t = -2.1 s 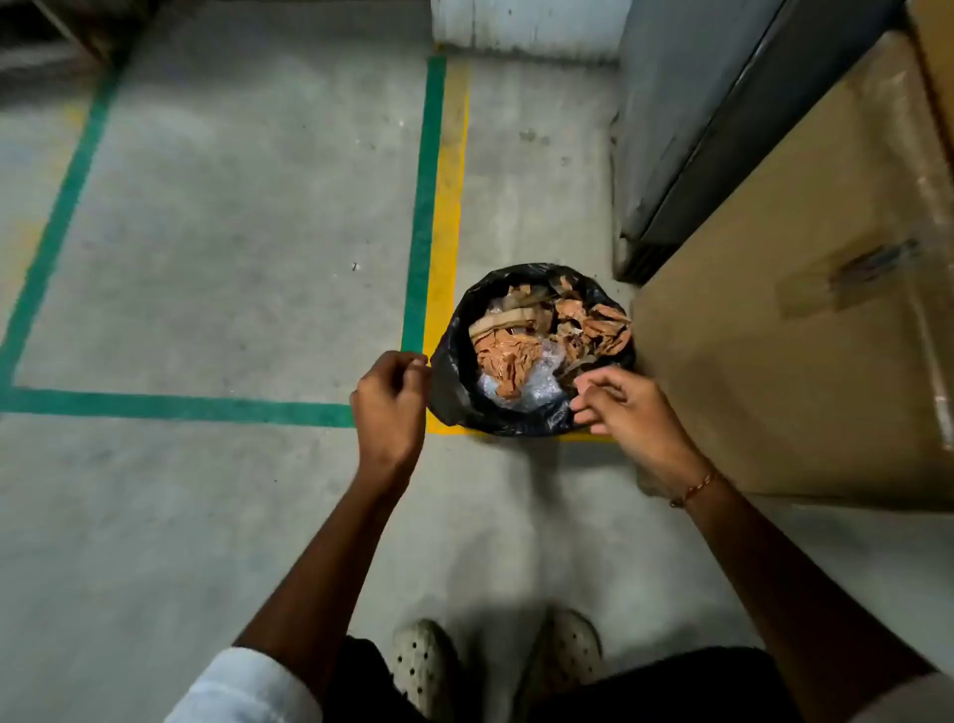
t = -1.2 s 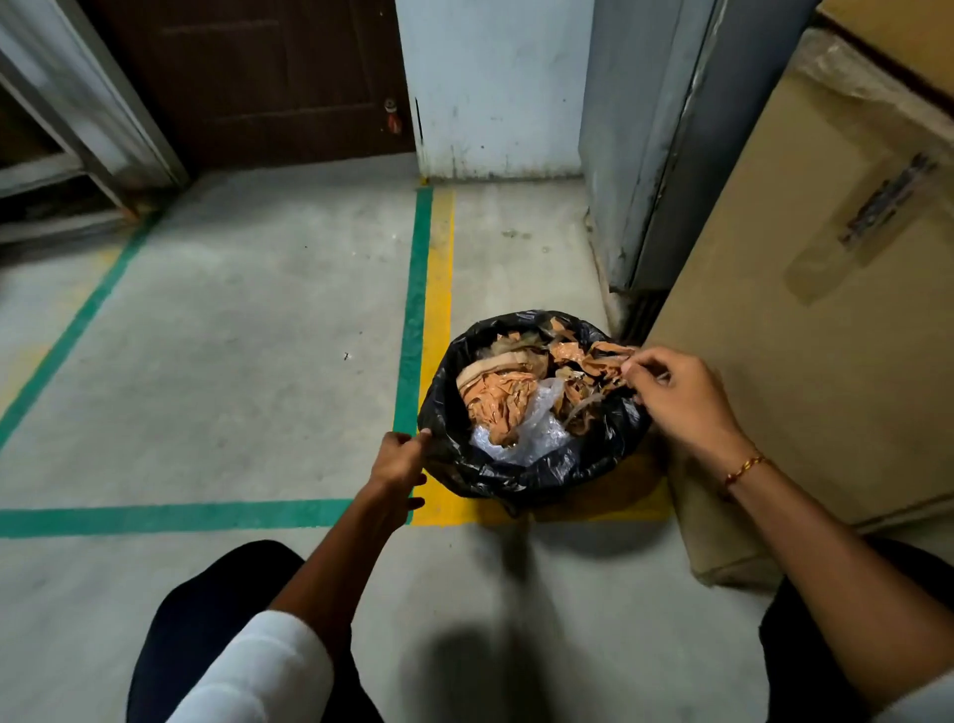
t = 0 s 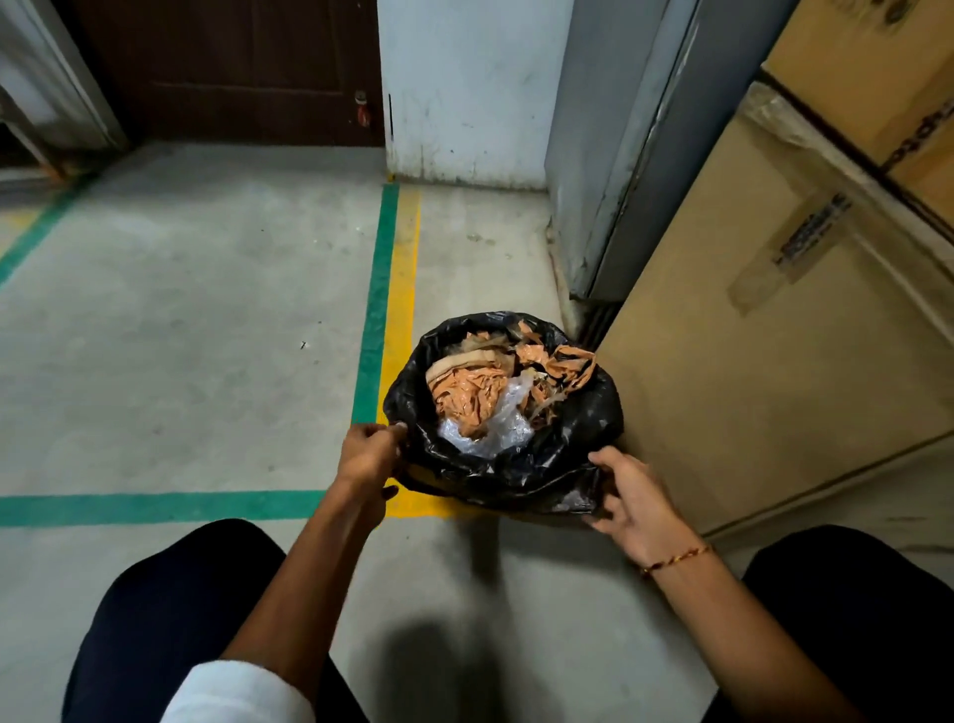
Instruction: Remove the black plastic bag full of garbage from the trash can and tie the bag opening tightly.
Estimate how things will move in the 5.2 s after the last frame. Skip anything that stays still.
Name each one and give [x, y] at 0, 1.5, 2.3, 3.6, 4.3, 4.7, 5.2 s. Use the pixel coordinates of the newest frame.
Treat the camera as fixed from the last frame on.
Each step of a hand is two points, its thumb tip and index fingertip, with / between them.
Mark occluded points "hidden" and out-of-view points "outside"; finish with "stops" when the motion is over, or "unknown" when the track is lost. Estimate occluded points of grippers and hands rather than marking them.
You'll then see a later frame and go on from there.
black plastic garbage bag: [502, 413] [511, 389] [484, 415] [486, 397] [490, 395] [488, 390] [499, 399]
left hand: [405, 426]/[400, 433] [418, 394]/[405, 406] [389, 361]/[389, 340] [381, 350]/[374, 351] [377, 338]/[374, 329] [381, 333]/[377, 334] [387, 334]/[383, 338]
right hand: [583, 459]/[585, 455] [441, 450]/[447, 459] [404, 316]/[385, 309] [598, 449]/[602, 447] [563, 461]/[562, 477] [595, 447]/[597, 456] [572, 475]/[571, 463]

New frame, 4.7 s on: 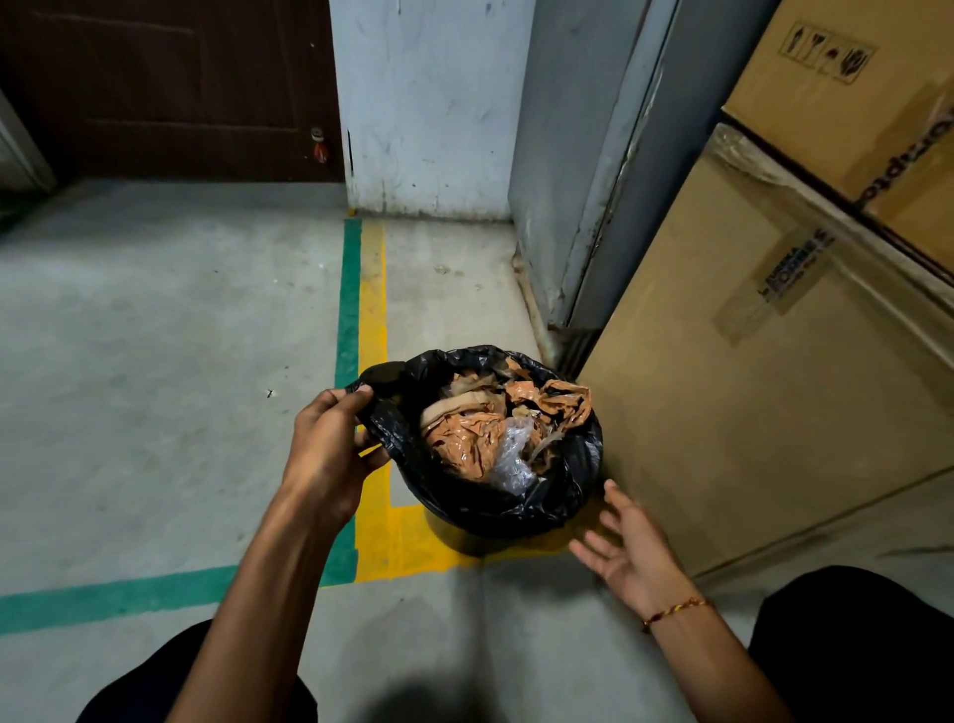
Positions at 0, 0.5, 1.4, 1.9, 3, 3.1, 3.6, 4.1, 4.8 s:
black plastic garbage bag: [489, 438] [496, 443] [513, 443] [522, 426] [490, 462] [486, 462] [483, 459] [481, 461] [488, 465]
round dark plastic trash can: [498, 470] [498, 470] [498, 470] [498, 470] [479, 504] stops
left hand: [373, 387]/[369, 389] [380, 387]/[377, 393] [516, 418]/[527, 394] [501, 426]/[520, 413] [410, 394]/[415, 366] [412, 397]/[420, 368] [406, 397]/[416, 365] stops
right hand: [599, 487]/[599, 494] [577, 517]/[573, 503] [530, 407]/[528, 387] [583, 379]/[576, 374] [588, 451]/[575, 462] [578, 469]/[566, 464] [578, 513]/[568, 504] [578, 531]/[576, 514] [610, 446]/[599, 457]

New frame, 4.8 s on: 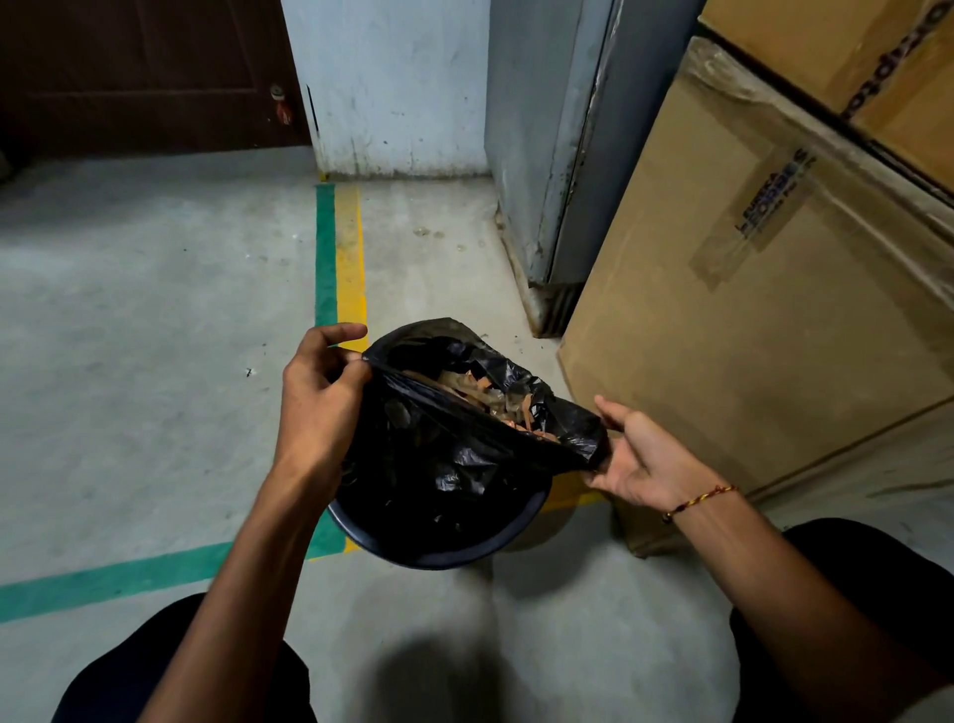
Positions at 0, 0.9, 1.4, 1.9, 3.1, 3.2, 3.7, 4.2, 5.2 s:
black plastic garbage bag: [455, 432] [457, 426] [480, 419] [465, 426] [443, 398] [442, 391] [426, 368] [454, 389] [447, 399]
left hand: [362, 362]/[367, 328] [361, 349]/[373, 366] [393, 393]/[374, 424] [401, 396]/[390, 369] [247, 392]/[260, 378] [264, 393]/[276, 383] [274, 393]/[295, 370] [364, 402]/[354, 411] [378, 410]/[357, 344]
right hand: [585, 404]/[574, 417] [587, 405]/[583, 370] [636, 365]/[633, 373] [511, 382]/[527, 368] [656, 238]/[646, 236] [620, 227]/[618, 228] [475, 429]/[473, 366] [513, 301]/[533, 296] [488, 350]/[501, 346]

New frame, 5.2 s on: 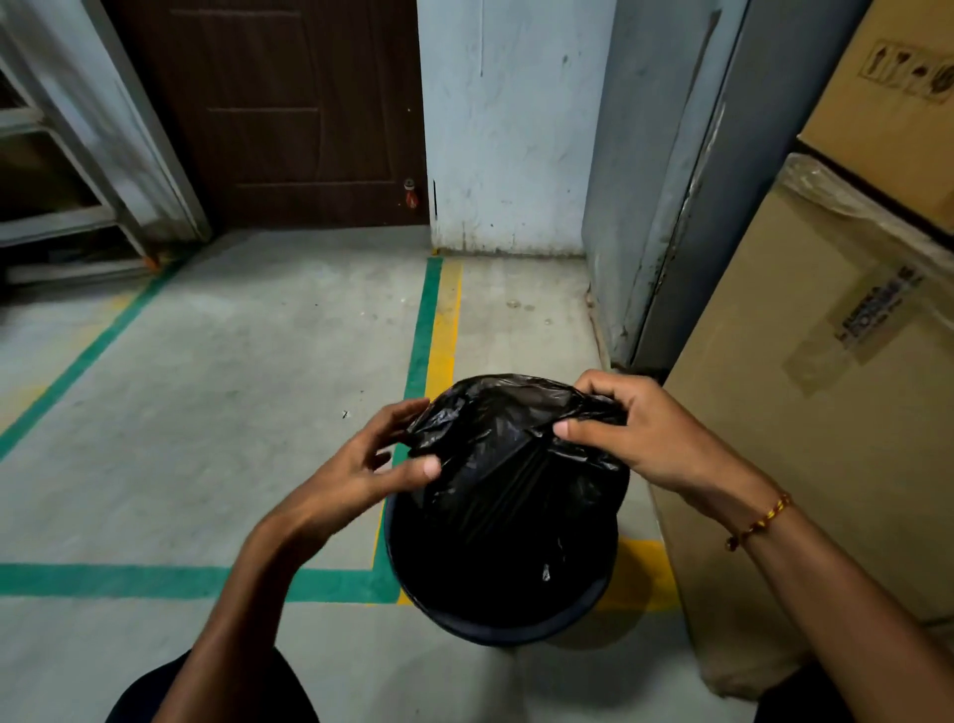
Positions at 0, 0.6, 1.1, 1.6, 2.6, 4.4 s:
black plastic garbage bag: [510, 470] [533, 490] [520, 478] [510, 497] [516, 494] [489, 503]
left hand: [447, 470]/[439, 407] [577, 479]/[549, 410] [473, 457]/[464, 463] [499, 405]/[503, 398] [541, 454]/[523, 412] [522, 454]/[507, 405]
right hand: [553, 429]/[567, 427] [518, 425]/[524, 412] [551, 410]/[563, 400] [484, 435]/[476, 406] [492, 386]/[485, 385] [474, 517]/[473, 463]

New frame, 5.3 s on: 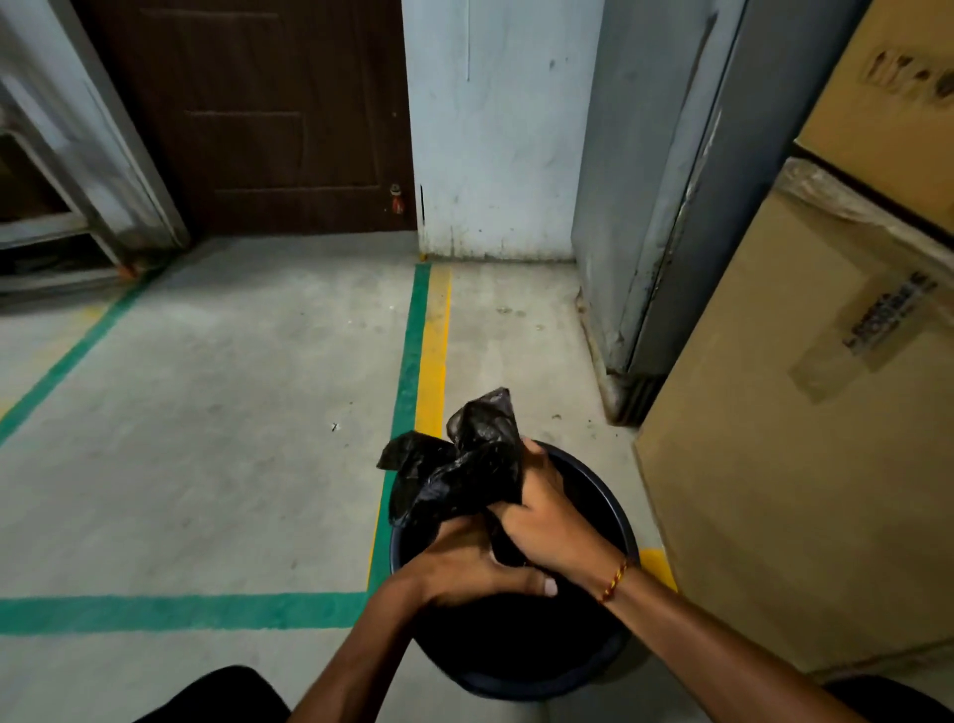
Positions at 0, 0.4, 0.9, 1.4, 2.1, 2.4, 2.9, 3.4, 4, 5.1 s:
black plastic garbage bag: [484, 499] [496, 504] [520, 514] [542, 554] [552, 552] [559, 561] [553, 590] [566, 579] [556, 527] [562, 558]
left hand: [553, 581]/[535, 504] [551, 592]/[548, 552] [574, 591]/[541, 474] [546, 558]/[544, 490] [558, 533]/[586, 486] [551, 549]/[578, 513] [572, 548]/[575, 539] [581, 532]/[576, 525] [520, 472]/[533, 470] [521, 511]/[542, 493]
right hand: [481, 493]/[477, 451] [486, 487]/[473, 494] [505, 451]/[499, 449] [515, 439]/[510, 444] [595, 381]/[590, 397] [572, 434]/[580, 410] [549, 549]/[568, 537] [591, 513]/[595, 522] [538, 523]/[522, 556] [575, 483]/[584, 506]

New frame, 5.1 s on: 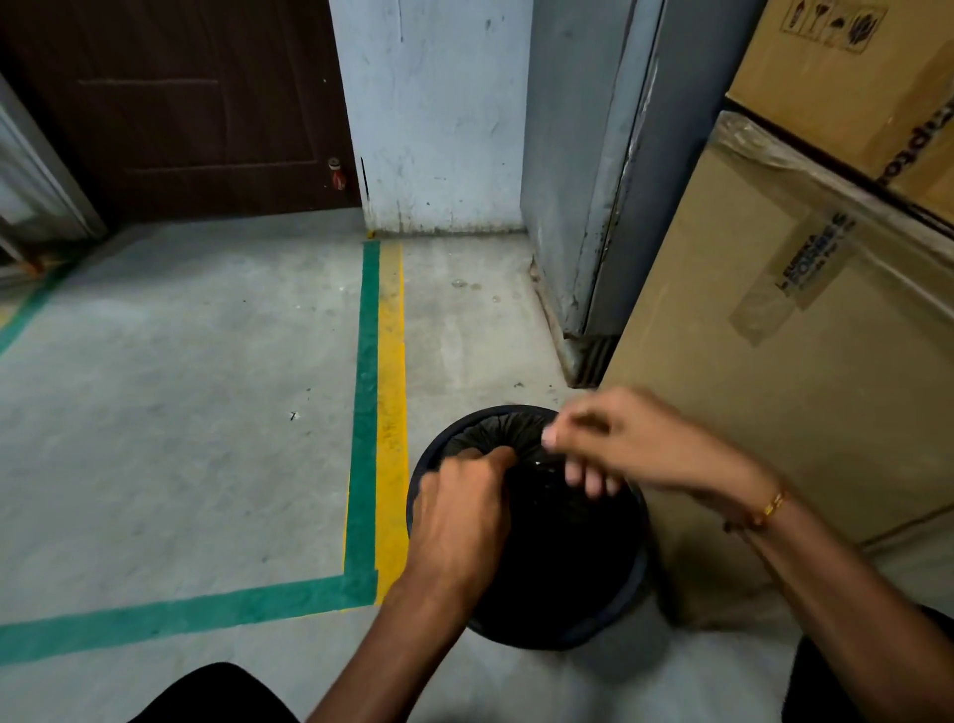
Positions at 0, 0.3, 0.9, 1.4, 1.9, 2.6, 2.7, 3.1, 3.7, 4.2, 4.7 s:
left hand: [491, 474]/[510, 455] [535, 585]/[544, 555] [533, 514]/[540, 489] [507, 471]/[518, 465] [515, 464]/[511, 466] [521, 478]/[526, 469] [519, 475]/[520, 463] [519, 469]/[525, 463] [530, 473]/[534, 478] [530, 466]/[534, 466] [533, 475]/[519, 481]
right hand: [541, 440]/[552, 461] [460, 493]/[445, 481] [517, 447]/[512, 444] [524, 463]/[513, 455] [518, 486]/[510, 448] [522, 486]/[535, 470] [528, 486]/[544, 462] [524, 471]/[541, 447] [538, 466]/[532, 480] [545, 475]/[544, 469] [535, 474]/[533, 475]

